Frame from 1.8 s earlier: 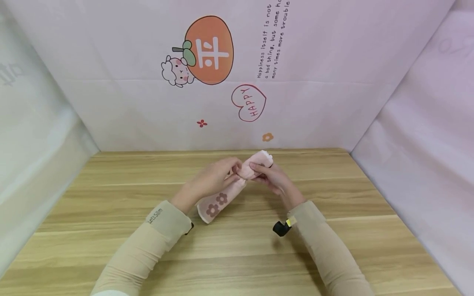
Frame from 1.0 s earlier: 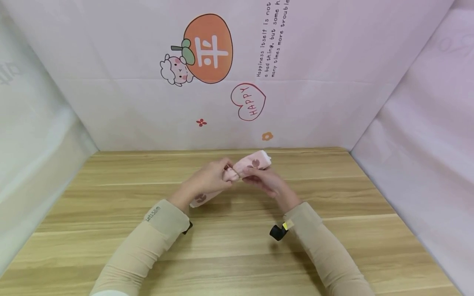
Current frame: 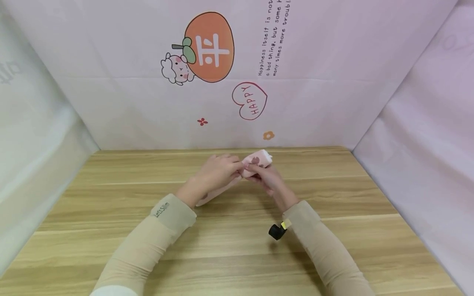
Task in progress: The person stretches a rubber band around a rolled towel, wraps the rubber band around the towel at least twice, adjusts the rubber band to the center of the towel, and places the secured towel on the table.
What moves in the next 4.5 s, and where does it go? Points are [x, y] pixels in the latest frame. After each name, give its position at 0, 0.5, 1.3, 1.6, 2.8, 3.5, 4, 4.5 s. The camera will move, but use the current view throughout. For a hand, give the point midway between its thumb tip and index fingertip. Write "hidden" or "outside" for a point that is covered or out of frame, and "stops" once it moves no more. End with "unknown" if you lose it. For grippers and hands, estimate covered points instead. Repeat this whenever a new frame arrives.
left hand: [246, 174] [243, 179] [241, 176] [244, 177] [235, 177] [240, 173] [246, 177] [242, 179]

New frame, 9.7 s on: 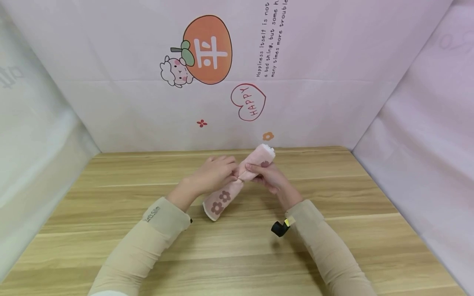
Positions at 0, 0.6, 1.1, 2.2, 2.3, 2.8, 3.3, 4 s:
rolled pink floral towel: [238, 183] [237, 180] [238, 174] [230, 175] [230, 175] [228, 179] [226, 185] [223, 193]
thin brown rubber band: [240, 180] [240, 177] [239, 172] [233, 174] [233, 174] [231, 179] [229, 185] [226, 193]
left hand: [240, 180] [241, 174] [241, 169] [225, 179] [224, 179] [219, 181] [206, 187] [202, 196]
right hand: [252, 165] [252, 164] [255, 163] [266, 156] [265, 158] [264, 173] [263, 181] [260, 192]

